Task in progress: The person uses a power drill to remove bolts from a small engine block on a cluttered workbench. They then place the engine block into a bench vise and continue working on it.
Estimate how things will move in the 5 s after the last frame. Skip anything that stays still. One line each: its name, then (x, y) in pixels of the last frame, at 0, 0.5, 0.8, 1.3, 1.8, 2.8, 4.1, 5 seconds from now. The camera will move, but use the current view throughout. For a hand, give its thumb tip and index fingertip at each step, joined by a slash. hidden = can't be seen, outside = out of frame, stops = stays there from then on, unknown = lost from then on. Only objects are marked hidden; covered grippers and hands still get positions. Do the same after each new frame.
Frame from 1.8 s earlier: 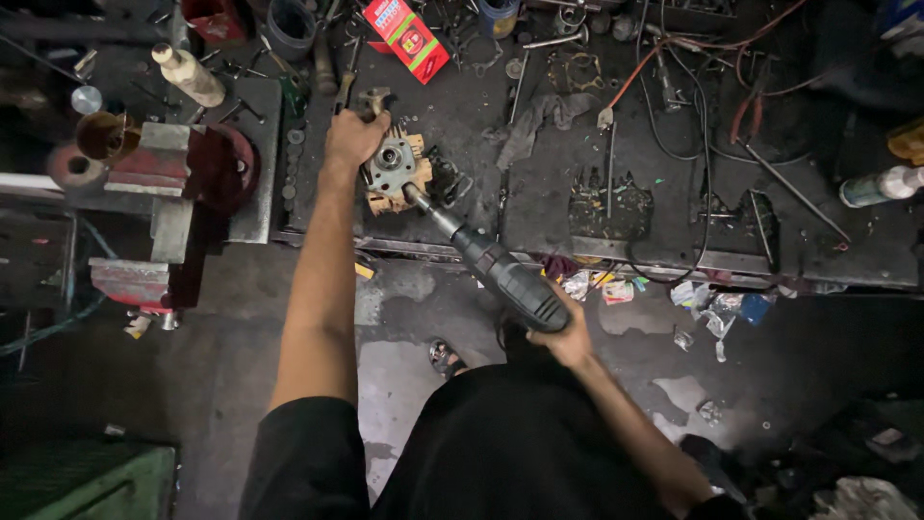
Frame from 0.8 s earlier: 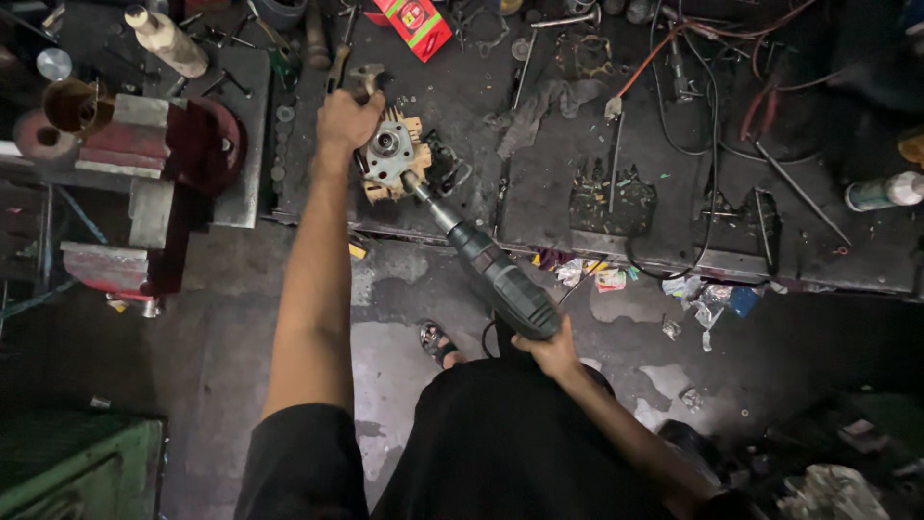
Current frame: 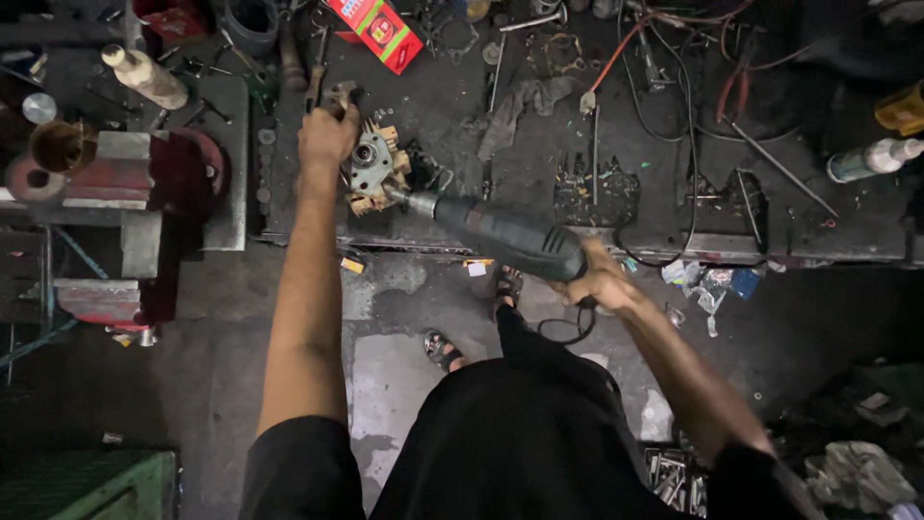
dark corded power drill: (508, 237) (498, 250) (489, 258) (466, 246) (442, 172) (475, 277) (499, 250) (444, 158)
right hand: (571, 300)/(543, 261) (539, 314)/(525, 303) (520, 322)/(514, 302) (539, 286)/(500, 220) (534, 197)/(479, 160) (503, 314)/(514, 263) (534, 309)/(519, 283) (533, 192)/(493, 154)

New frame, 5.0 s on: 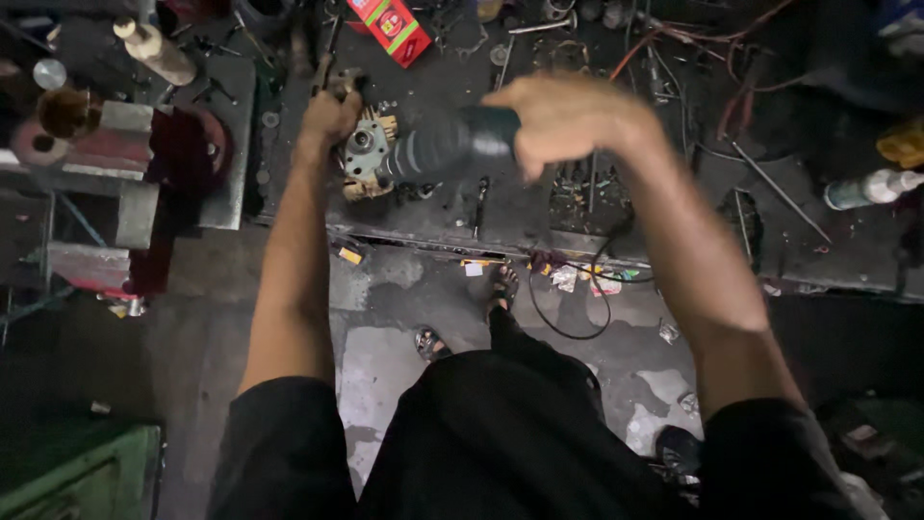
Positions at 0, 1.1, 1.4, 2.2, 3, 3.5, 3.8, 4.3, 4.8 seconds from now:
dark corded power drill: (455, 142) (412, 151) (402, 142) (513, 145) (531, 121) (349, 46) (359, 141) (559, 146) (585, 174)
tan finned engine block with intake pipe: (368, 152) (403, 175) (403, 175) (387, 173) (362, 173) (381, 176) (376, 184) (397, 173) (395, 172)
left hand: (355, 94)/(347, 95) (378, 264)/(381, 258) (396, 292)/(400, 285) (304, 229)/(303, 220) (287, 210)/(322, 198) (301, 212)/(317, 207) (299, 217)/(318, 211) (358, 236)/(357, 225) (401, 221)/(365, 206)
right hand: (540, 181)/(504, 142) (480, 181)/(430, 132) (467, 169)/(417, 120) (571, 140)/(558, 129) (606, 97)/(568, 75) outside/(367, 6) (405, 91)/(349, 110) (636, 190)/(614, 171) (656, 201)/(631, 198)

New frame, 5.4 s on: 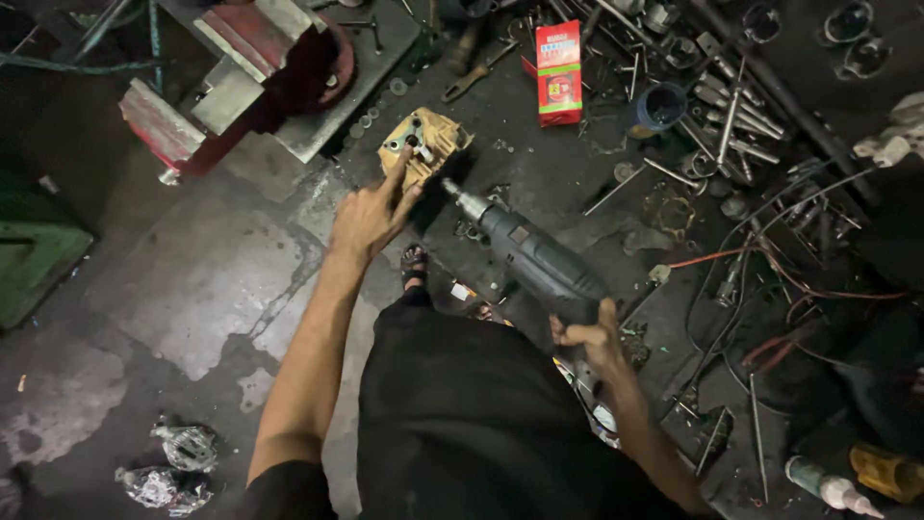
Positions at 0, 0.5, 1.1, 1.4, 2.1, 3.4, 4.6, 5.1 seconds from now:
dark corded power drill: (537, 263) (546, 213) (495, 273) (581, 303) (555, 289) (538, 290) (540, 301) (529, 290)
tan finned engine block with intake pipe: (423, 147) (418, 141) (415, 142) (429, 159) (433, 167) stops
left hand: (418, 190)/(407, 144) (415, 188)/(407, 145) (413, 183)/(400, 141) (387, 171)/(407, 178) (495, 284)/(496, 249) (551, 343)/(546, 279) (544, 361)/(557, 296) (535, 347)/(552, 284)
right hand: (570, 330)/(567, 310) (595, 276)/(591, 216) (525, 353)/(536, 278) (601, 383)/(600, 336) (579, 377)/(573, 338) (564, 377)/(565, 345) (559, 385)/(580, 320) (549, 370)/(571, 307)

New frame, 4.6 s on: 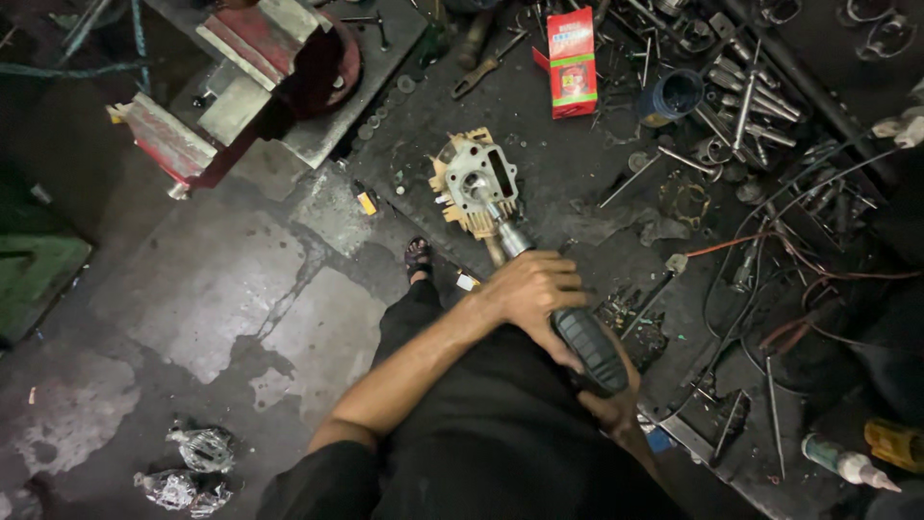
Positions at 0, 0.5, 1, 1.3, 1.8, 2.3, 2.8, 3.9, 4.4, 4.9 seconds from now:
dark corded power drill: (559, 306) (547, 296) (543, 289) (539, 288) (537, 288) (540, 279) (538, 277) stops
left hand: (568, 368)/(578, 303) (557, 354)/(573, 290) (551, 350)/(570, 284) (549, 350)/(565, 283) (546, 350)/(563, 282) (548, 344)/(563, 276) (545, 342)/(560, 274) stops
right hand: (580, 390)/(597, 323) (568, 374)/(588, 311) (563, 360)/(586, 303) (561, 361)/(582, 301) (560, 355)/(582, 298) (560, 355)/(582, 295) (559, 354)/(580, 294) (554, 356)/(575, 294) (560, 352)/(581, 294) (558, 348)/(579, 292)

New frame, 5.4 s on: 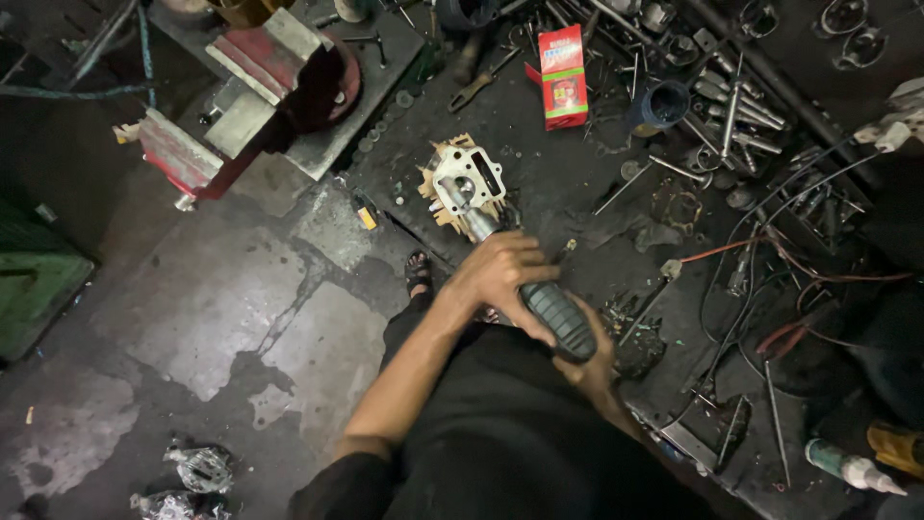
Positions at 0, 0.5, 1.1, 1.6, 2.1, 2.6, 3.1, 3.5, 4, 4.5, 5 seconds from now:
dark corded power drill: (528, 280) (540, 296) (546, 306) (551, 302) (562, 309) (549, 282) (548, 294) (547, 286) (546, 282) (549, 272) (555, 270)
tan finned engine block with intake pipe: (462, 183) (462, 183) (462, 183) (462, 183) (455, 184) (445, 166) stops
left hand: (545, 336)/(555, 267) (553, 354)/(562, 289) (555, 368)/(570, 302) (523, 253)/(519, 219) (426, 141)/(420, 134) (463, 211)/(450, 186) (576, 294)/(559, 257) (576, 282)/(550, 263) (573, 274)/(555, 255) (576, 263)/(563, 246) (578, 256)/(566, 240)
right hand: (559, 350)/(571, 292) (566, 370)/(577, 311) (568, 380)/(582, 320) (575, 377)/(593, 318) (586, 393)/(606, 329) (571, 357)/(577, 308) (569, 364)/(560, 348) (572, 359)/(562, 344) (572, 356)/(561, 341) (575, 345)/(565, 333) (575, 341)/(570, 327)

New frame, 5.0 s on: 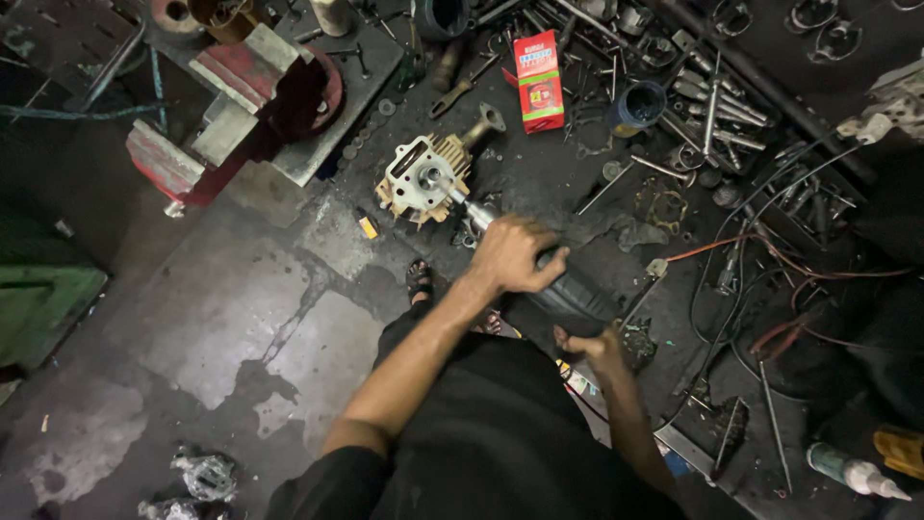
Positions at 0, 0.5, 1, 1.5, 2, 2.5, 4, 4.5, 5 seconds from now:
dark corded power drill: (546, 274) (550, 281) (541, 282) (532, 284) (528, 261) (513, 265) (525, 271) (518, 266) (538, 290)
left hand: (564, 258)/(554, 243) (565, 264)/(554, 252) (556, 263)/(544, 253) (545, 263)/(538, 250) (539, 242)/(535, 232) (524, 245)/(518, 235) (535, 255)/(533, 244) (525, 242)/(519, 237) (559, 269)/(553, 264)
right hand: (571, 345)/(565, 332) (571, 351)/(564, 340) (566, 350)/(556, 334) (556, 350)/(550, 329) (547, 328)/(540, 315) (538, 329)/(532, 315) (548, 340)/(542, 324) (547, 333)/(542, 321) (571, 370)/(574, 297)

